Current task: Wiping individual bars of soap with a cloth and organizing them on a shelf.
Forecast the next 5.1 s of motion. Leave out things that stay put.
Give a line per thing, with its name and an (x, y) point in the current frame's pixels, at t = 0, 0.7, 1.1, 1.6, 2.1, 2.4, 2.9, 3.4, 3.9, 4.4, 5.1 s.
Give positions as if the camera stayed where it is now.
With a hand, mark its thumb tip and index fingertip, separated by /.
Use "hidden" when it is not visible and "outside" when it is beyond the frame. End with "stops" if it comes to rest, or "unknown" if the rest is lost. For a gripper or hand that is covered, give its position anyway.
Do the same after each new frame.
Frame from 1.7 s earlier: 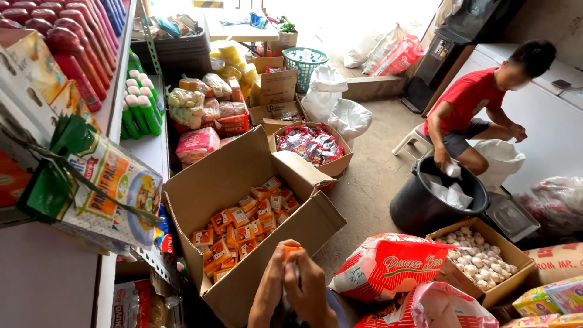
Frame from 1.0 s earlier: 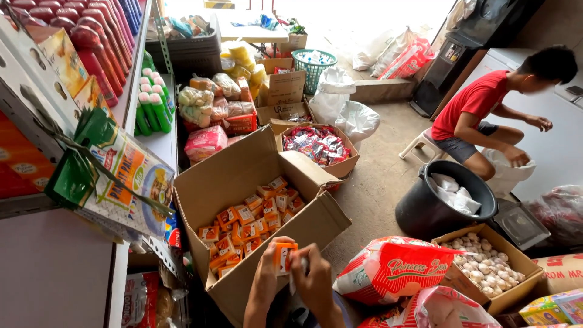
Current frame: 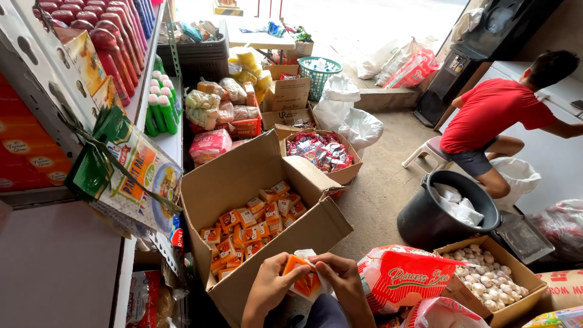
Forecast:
orange packaged soap bar: (302, 276) (286, 254) (285, 251) (292, 253) (286, 259) (288, 261) (285, 256) (292, 264) (278, 262) (276, 261) (285, 271)
white wiping cloth: (313, 270) (299, 247) (299, 262) (295, 268) (300, 249) (289, 255) (294, 258) (305, 258) (292, 270) (282, 272) (287, 292)
left hand: (310, 271)/(304, 272) (276, 247)/(288, 235) (285, 246)/(294, 235) (291, 250)/(310, 237) (282, 250)/(301, 237) (286, 257)/(304, 249) (271, 247)/(297, 235) (281, 249)/(292, 233) (263, 246)/(281, 232) (267, 245)/(278, 234) (285, 251)/(290, 241)
right hand: (316, 267)/(308, 262) (297, 271)/(294, 244) (292, 271)/(292, 270) (292, 268)/(295, 263) (295, 250)/(300, 244) (297, 245)/(299, 244) (289, 255)/(292, 248) (298, 273)/(301, 240) (284, 282)/(283, 247) (286, 288)/(280, 249) (289, 295)/(287, 253)

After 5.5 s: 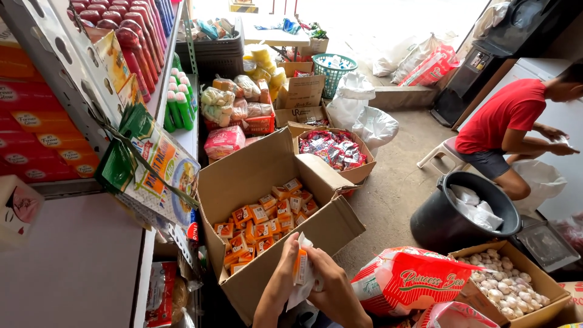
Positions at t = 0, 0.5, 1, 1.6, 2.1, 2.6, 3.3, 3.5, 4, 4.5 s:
orange packaged soap bar: (300, 266) (284, 254) (292, 250) (300, 257) (308, 262) (302, 253) (311, 271) (316, 283) (349, 300) (354, 285)
white wiping cloth: (303, 278) (290, 262) (299, 246) (303, 255) (313, 265) (317, 267) (330, 288) (331, 286) (350, 275) (378, 269)
left hand: (294, 245)/(300, 234) (275, 244)/(298, 235) (287, 248)/(298, 228) (290, 251)/(298, 233) (305, 249)/(299, 232) (297, 244)/(296, 267) (316, 276)/(301, 229) (311, 292)/(311, 233) (346, 289)/(328, 241) (344, 294)/(344, 287)
right hand: (305, 291)/(303, 248) (292, 283)/(283, 238) (301, 272)/(296, 234) (306, 265)/(298, 243) (320, 257)/(310, 248) (323, 262)/(320, 244) (317, 276)/(306, 255) (315, 278)/(302, 256) (349, 270)/(344, 277) (375, 261)/(375, 272)

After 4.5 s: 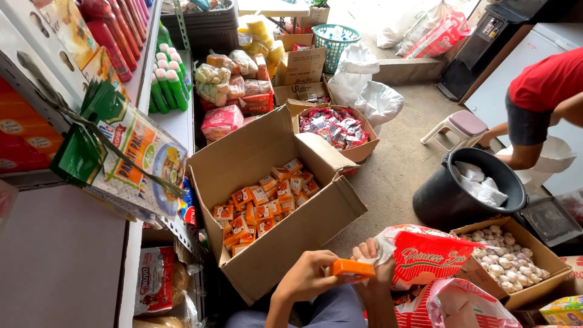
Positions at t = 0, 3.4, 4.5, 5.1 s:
orange packaged soap bar: (353, 270) (305, 270) (301, 240) (267, 245)
white wiping cloth: (378, 252) (327, 275) (314, 219) (278, 222)
left hand: (343, 278)/(343, 272) (291, 253)/(310, 270) (272, 240)/(306, 225) (258, 242)/(268, 222)
right hand: (375, 245)/(375, 256) (317, 282)/(317, 267) (313, 241)/(310, 216) (272, 243)/(271, 231)

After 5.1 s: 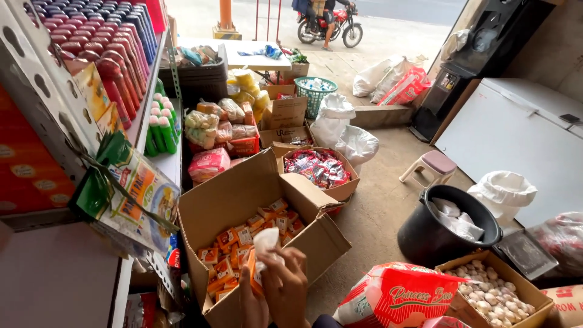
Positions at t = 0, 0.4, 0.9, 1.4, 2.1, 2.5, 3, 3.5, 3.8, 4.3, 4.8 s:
orange packaged soap bar: (256, 272) (263, 264) (260, 277) (270, 278) (276, 273) (277, 277) (267, 279) (261, 283) (255, 272) (265, 273) (277, 284)
white wiping cloth: (266, 246) (270, 271) (274, 271) (285, 265) (272, 282) (278, 259) (287, 256) (281, 262) (259, 287) (266, 286) (274, 278)
left hand: (246, 268)/(256, 249) (251, 264)/(269, 252) (251, 267)/(269, 256) (260, 265)/(277, 260) (240, 271)/(280, 266) (255, 268)/(286, 269) (241, 268)/(279, 274) (237, 270)/(275, 268) (218, 270)/(266, 264) (232, 270)/(275, 275) (249, 269)/(285, 275)
right hand: (260, 267)/(260, 255) (262, 288)/(260, 276) (273, 285)/(268, 269) (280, 279)/(278, 264) (267, 295)/(268, 284) (273, 284)/(271, 269) (277, 272)/(277, 262) (271, 276)/(272, 262) (254, 307)/(251, 299) (262, 301)/(259, 292) (269, 298)/(268, 289)

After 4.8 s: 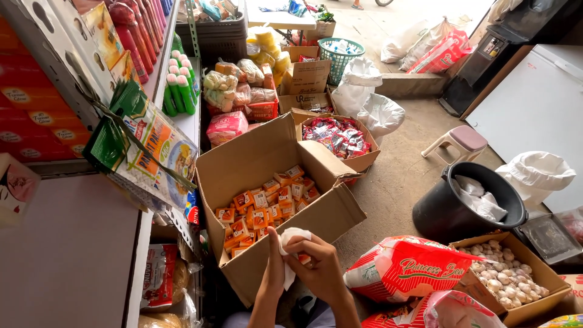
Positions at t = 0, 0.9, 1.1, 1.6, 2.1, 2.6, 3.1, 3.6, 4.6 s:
orange packaged soap bar: (293, 251) (288, 248) (285, 241) (282, 245) (293, 257) (293, 251) (298, 251) (275, 245) (268, 239)
white wiping cloth: (291, 244) (289, 242) (290, 259) (299, 244) (304, 241) (298, 242) (313, 228) (295, 255) (280, 241)
left hand: (266, 234)/(301, 243) (258, 235)/(297, 238) (254, 232)/(295, 239) (262, 231)/(299, 238) (292, 237)/(296, 263) (293, 237)/(297, 259) (294, 237)/(298, 248) (253, 222)/(263, 251) (247, 233)/(281, 226)
right hand: (285, 262)/(285, 254) (283, 261)/(281, 252) (290, 277)/(285, 268) (296, 251)/(296, 243) (302, 245)/(300, 240) (298, 248)/(295, 244) (316, 231)/(308, 226) (295, 254)/(288, 253) (279, 256)/(276, 255)

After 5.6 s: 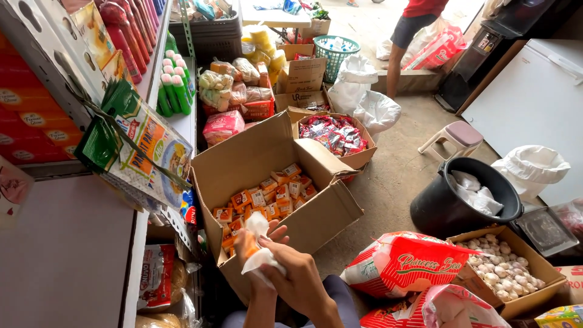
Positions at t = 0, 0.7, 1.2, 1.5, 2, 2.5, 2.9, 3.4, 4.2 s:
orange packaged soap bar: (249, 246) (263, 240) (283, 257) (260, 257) (295, 258) (317, 258) (282, 235) (286, 244) (283, 255)
white wiping cloth: (260, 248) (273, 255) (287, 246) (273, 261) (299, 249) (322, 235) (306, 264) (311, 233) (301, 258)
left hand: (242, 234)/(258, 219) (261, 245)/(270, 223) (292, 274)/(293, 231) (262, 274)/(276, 237) (330, 278)/(310, 225) (334, 282)/(319, 234) (278, 236)/(284, 233) (288, 242)/(290, 244) (283, 249)/(281, 254)
right hand: (262, 271)/(260, 244) (274, 261)/(268, 263) (288, 249)/(283, 268) (273, 269)/(270, 277) (298, 247)/(286, 251) (324, 230)/(307, 226) (314, 237)/(302, 249) (314, 232)/(303, 225) (301, 241)/(295, 244)

